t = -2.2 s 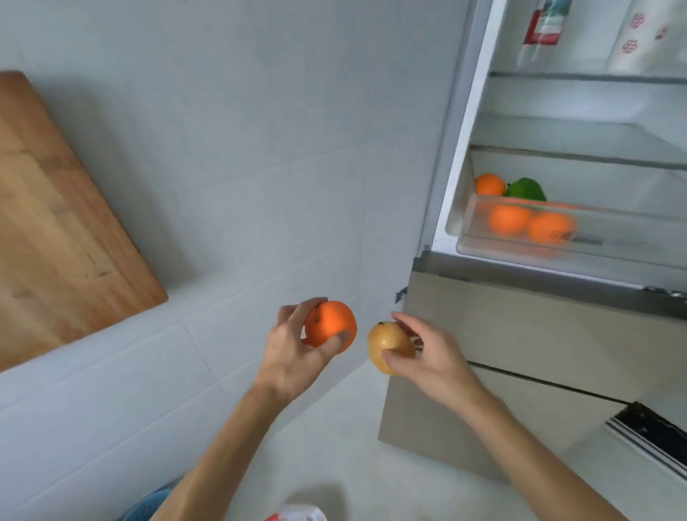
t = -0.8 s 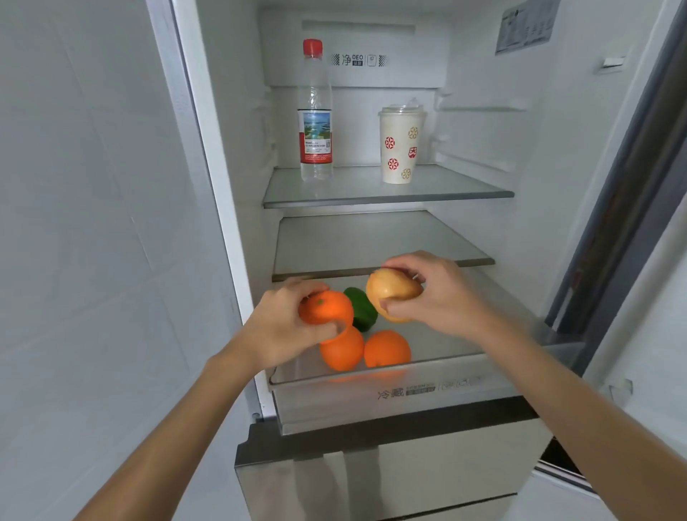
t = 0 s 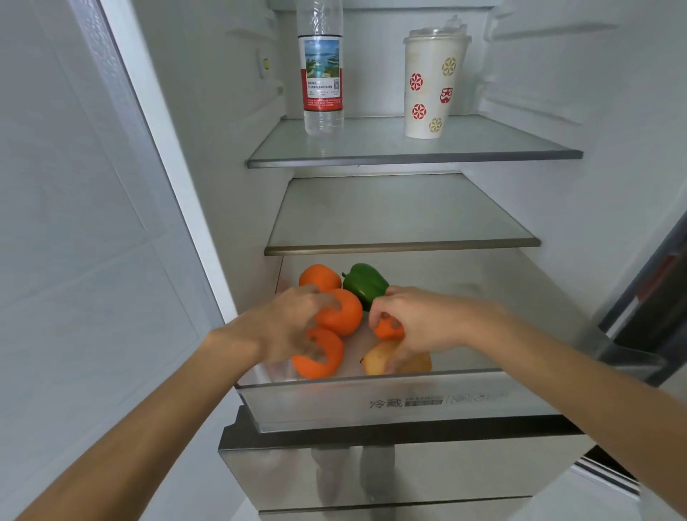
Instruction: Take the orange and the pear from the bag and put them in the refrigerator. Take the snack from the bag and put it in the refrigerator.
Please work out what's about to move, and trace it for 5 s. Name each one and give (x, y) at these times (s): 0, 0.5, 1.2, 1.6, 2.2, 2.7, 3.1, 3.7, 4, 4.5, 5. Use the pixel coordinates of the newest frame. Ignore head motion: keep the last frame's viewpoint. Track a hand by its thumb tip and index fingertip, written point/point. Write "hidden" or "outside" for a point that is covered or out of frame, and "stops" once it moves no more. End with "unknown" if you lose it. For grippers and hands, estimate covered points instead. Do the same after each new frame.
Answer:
yellow pear: (395, 363) (381, 376) stops
left hand: (327, 360)/(340, 309) (320, 365)/(340, 312) (314, 341)/(325, 319) (299, 393)/(312, 360) outside unknown
right hand: (383, 377)/(369, 326) (406, 375)/(373, 304) (376, 350)/(375, 306) (411, 387)/(394, 337) outside unknown

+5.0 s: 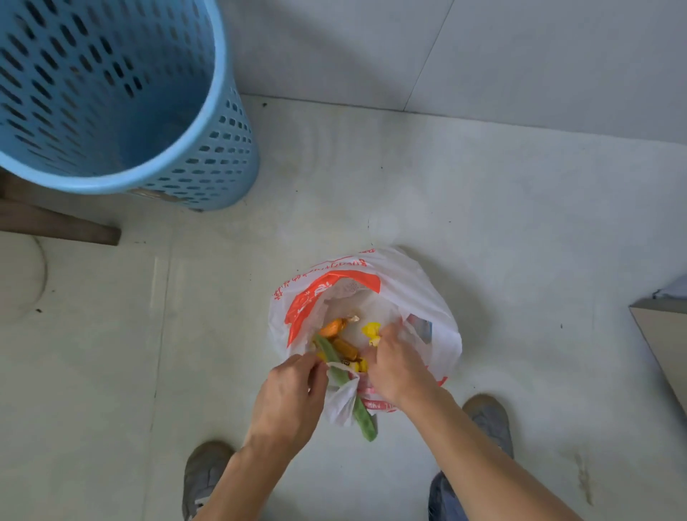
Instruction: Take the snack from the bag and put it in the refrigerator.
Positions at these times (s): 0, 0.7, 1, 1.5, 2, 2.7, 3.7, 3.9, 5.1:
long green vegetable: (348, 389) (348, 389) (330, 402) hidden hidden hidden hidden hidden hidden
bunch of yellow and gold wrapped snacks: (371, 335) (354, 349) (375, 359) hidden hidden hidden hidden hidden hidden
left hand: (320, 363)/(321, 380) (327, 346)/(317, 336) (319, 354)/(317, 344) unknown
right hand: (371, 343)/(380, 329) (352, 366)/(361, 342) (357, 377)/(370, 360) unknown

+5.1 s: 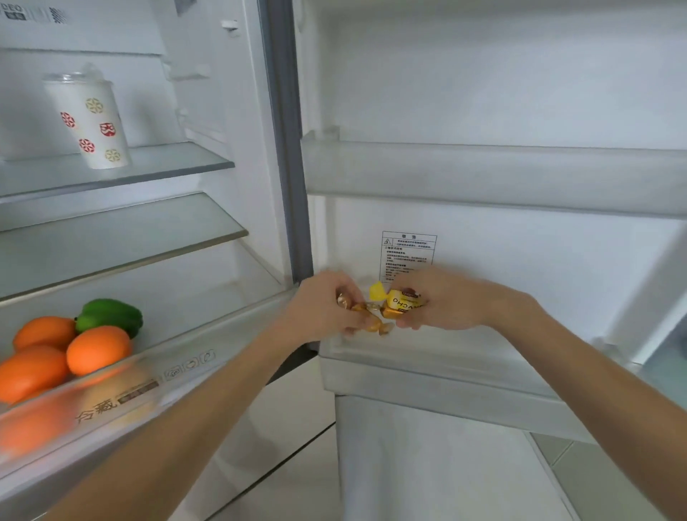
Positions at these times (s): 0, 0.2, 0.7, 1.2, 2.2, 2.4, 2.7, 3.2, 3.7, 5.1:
gold wrapped snack: (361, 312) (374, 343) (365, 355) stops
bunch of yellow and gold wrapped snacks: (397, 302) (399, 309) (382, 299) (377, 296) (369, 350) stops
left hand: (373, 324)/(361, 308) (371, 351)/(368, 338) (387, 317)/(381, 293) (355, 330)/(368, 319) (256, 343)/(267, 336) (172, 433)/(180, 423) outside unknown
right hand: (396, 321)/(397, 310) (400, 324)/(400, 318) (381, 311)/(386, 303) (388, 301)/(386, 305) (279, 324)/(272, 319) (220, 397)/(214, 388) outside unknown

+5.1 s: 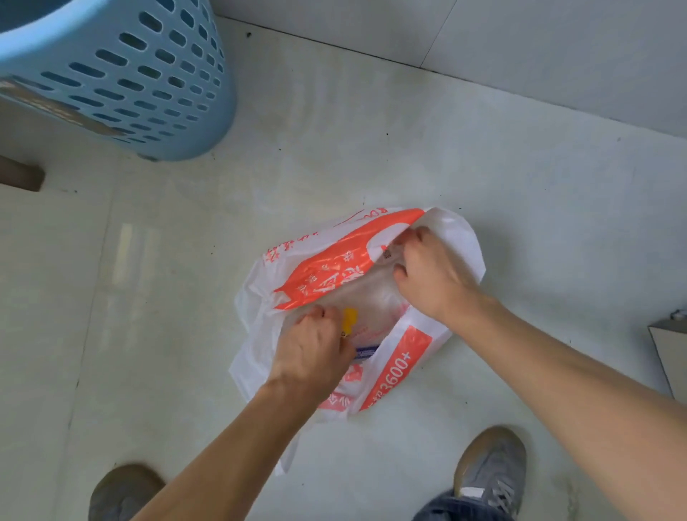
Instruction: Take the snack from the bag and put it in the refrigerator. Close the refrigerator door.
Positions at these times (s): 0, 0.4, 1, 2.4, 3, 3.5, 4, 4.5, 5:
yellow wrapped snack: (348, 321) (324, 232) (311, 250) hidden hidden hidden hidden hidden hidden
gold wrapped snack: hidden (413, 256) (408, 291) hidden hidden hidden hidden hidden hidden
left hand: (342, 330)/(334, 318) (334, 231)/(320, 187) (323, 255)/(310, 219) unknown
right hand: (400, 263)/(400, 247) (426, 277)/(416, 251) (405, 306)/(406, 299) unknown

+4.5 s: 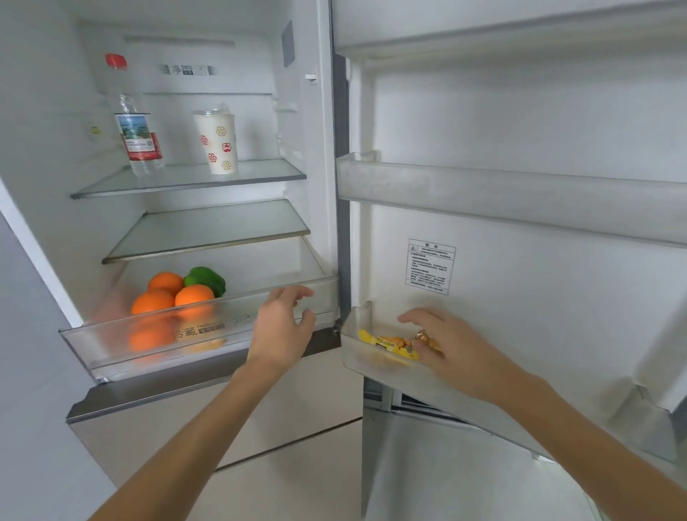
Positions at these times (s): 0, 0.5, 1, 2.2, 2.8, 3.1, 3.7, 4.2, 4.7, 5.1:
clear plastic fridge drawer: (204, 324) (222, 315) (219, 274) (205, 279) (205, 279) (205, 279) (205, 279) hidden hidden hidden
refrigerator door: (515, 220) (515, 220) (515, 220) (515, 220) (515, 220) (478, 219) (296, 293) (172, 192) (167, 190) (138, 185)
left hand: (309, 309)/(312, 291) (175, 381)/(179, 325) (189, 322)/(196, 286) (398, 343)/(415, 327) (576, 480)/(546, 452) outside/(443, 514) outside outside outside (33, 334)/(11, 351)
right hand: (415, 338)/(397, 318) (239, 355)/(236, 307) (242, 308)/(238, 267) (464, 348)/(449, 327) outside outside outside outside outside outside

